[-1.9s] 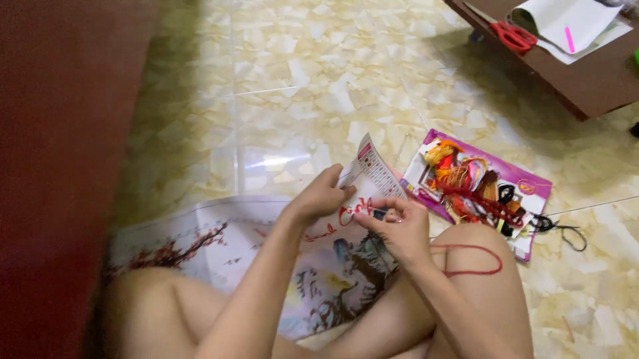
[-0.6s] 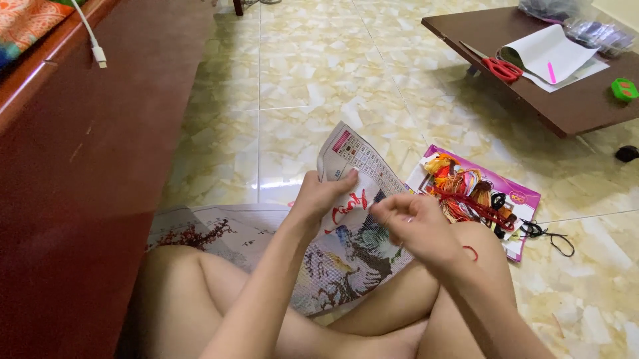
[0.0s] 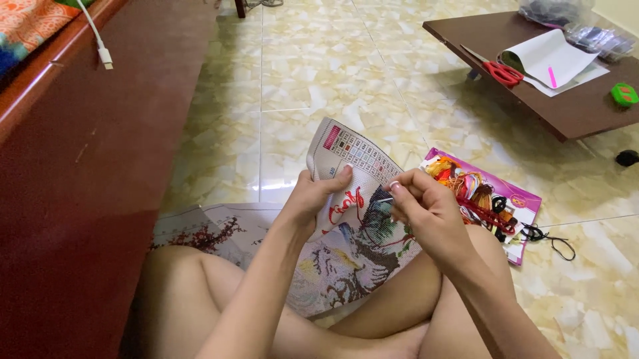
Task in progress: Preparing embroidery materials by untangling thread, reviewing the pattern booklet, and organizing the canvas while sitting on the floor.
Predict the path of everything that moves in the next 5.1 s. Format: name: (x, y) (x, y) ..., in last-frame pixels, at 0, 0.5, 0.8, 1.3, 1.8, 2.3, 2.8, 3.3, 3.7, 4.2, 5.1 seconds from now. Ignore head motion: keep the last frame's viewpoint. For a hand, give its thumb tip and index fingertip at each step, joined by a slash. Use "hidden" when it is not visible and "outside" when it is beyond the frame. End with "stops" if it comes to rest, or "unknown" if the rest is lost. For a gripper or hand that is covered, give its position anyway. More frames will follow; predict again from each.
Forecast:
needle with red thread: (387, 201) (378, 194) (378, 194) (376, 194) (373, 196) (372, 197) (375, 195) (373, 200) (374, 201) (376, 204) (384, 242)
left hand: (355, 164)/(332, 171) (364, 167)/(338, 172) (364, 167)/(340, 173) (364, 167)/(339, 174) (371, 168)/(345, 176) (368, 172)/(353, 179) (355, 169)/(343, 178) (353, 167)/(335, 175) (355, 168)/(338, 175) (363, 171)/(360, 182) (355, 199)/(359, 187)
right hand: (396, 188)/(384, 189) (381, 187)/(376, 197) (381, 188)/(376, 198) (382, 187)/(376, 197) (379, 192)/(376, 199) (377, 191)/(375, 201) (380, 194)/(370, 197) (378, 204)/(368, 202) (380, 205)/(367, 202) (384, 206)/(373, 207) (394, 183)/(399, 168)

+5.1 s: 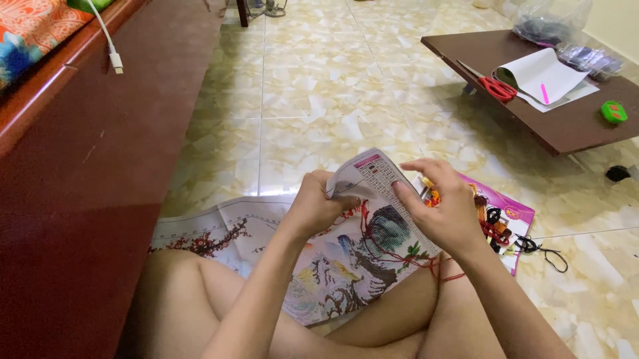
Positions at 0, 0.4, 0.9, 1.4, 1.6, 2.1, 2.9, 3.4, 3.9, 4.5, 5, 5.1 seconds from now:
printed cross-stitch canvas: (318, 259) (309, 260) (308, 265) (304, 264) (303, 262) (305, 266) (304, 266) (303, 264) (304, 265) (305, 265) (305, 260) (306, 259)
needle with red thread: (384, 247) (374, 266) (351, 212) (398, 196) (461, 211) (369, 226) (472, 175) (477, 178) (479, 201) (476, 206) (423, 249) (440, 266)
left hand: (357, 205)/(361, 193) (338, 212)/(340, 215) (334, 221)/(335, 229) (321, 221)/(319, 228) (296, 219)/(300, 225) (323, 222)/(320, 230) (312, 229)/(314, 235) (316, 226)/(320, 230) (314, 231)/(316, 232) (326, 228)/(327, 225) (347, 211)/(341, 205) (348, 203)/(341, 199)
right hand: (396, 189)/(401, 175) (365, 236)/(359, 228) (353, 212)/(352, 211) (441, 184)/(443, 183) (541, 186)/(546, 188) (369, 213)/(367, 207) (503, 160)/(501, 164) (508, 163)/(506, 171) (495, 192)/(490, 201) (483, 195)/(482, 209) (391, 200)/(387, 202) (369, 210)/(371, 206)

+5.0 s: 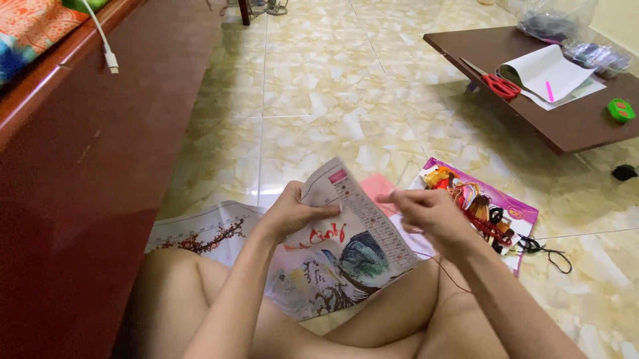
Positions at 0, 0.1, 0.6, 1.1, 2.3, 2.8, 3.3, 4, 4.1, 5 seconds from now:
needle with red thread: (419, 249) (436, 267) (443, 275) (452, 281) (451, 282) (462, 255) (360, 205) (397, 201) (400, 199) (437, 260)
left hand: (344, 210)/(338, 205) (345, 202)/(338, 199) (356, 209)/(341, 190) (355, 202)/(340, 184) (353, 203)/(343, 189) (353, 203)/(346, 189) (333, 203)/(314, 214) (342, 203)/(335, 206) (346, 204)/(343, 204) (368, 190)/(357, 186)
right hand: (387, 200)/(384, 202) (365, 209)/(367, 206) (395, 185)/(390, 191) (399, 180)/(391, 182) (371, 207)/(383, 199) (418, 181)/(415, 182) (366, 207)/(362, 206) (393, 205)/(394, 209) (396, 204)/(397, 209) (401, 201)/(402, 203)

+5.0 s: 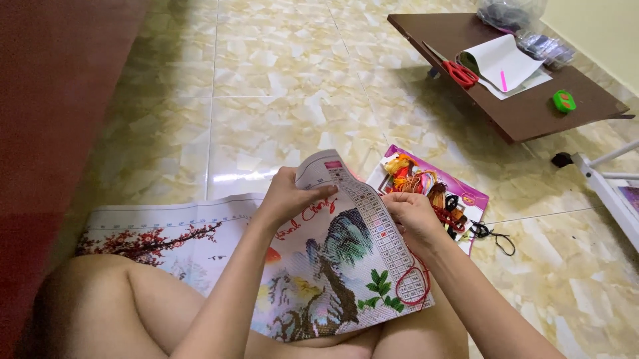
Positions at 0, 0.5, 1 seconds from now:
left hand: (338, 190)/(326, 185) (335, 177)/(323, 182) (333, 174)/(322, 179)

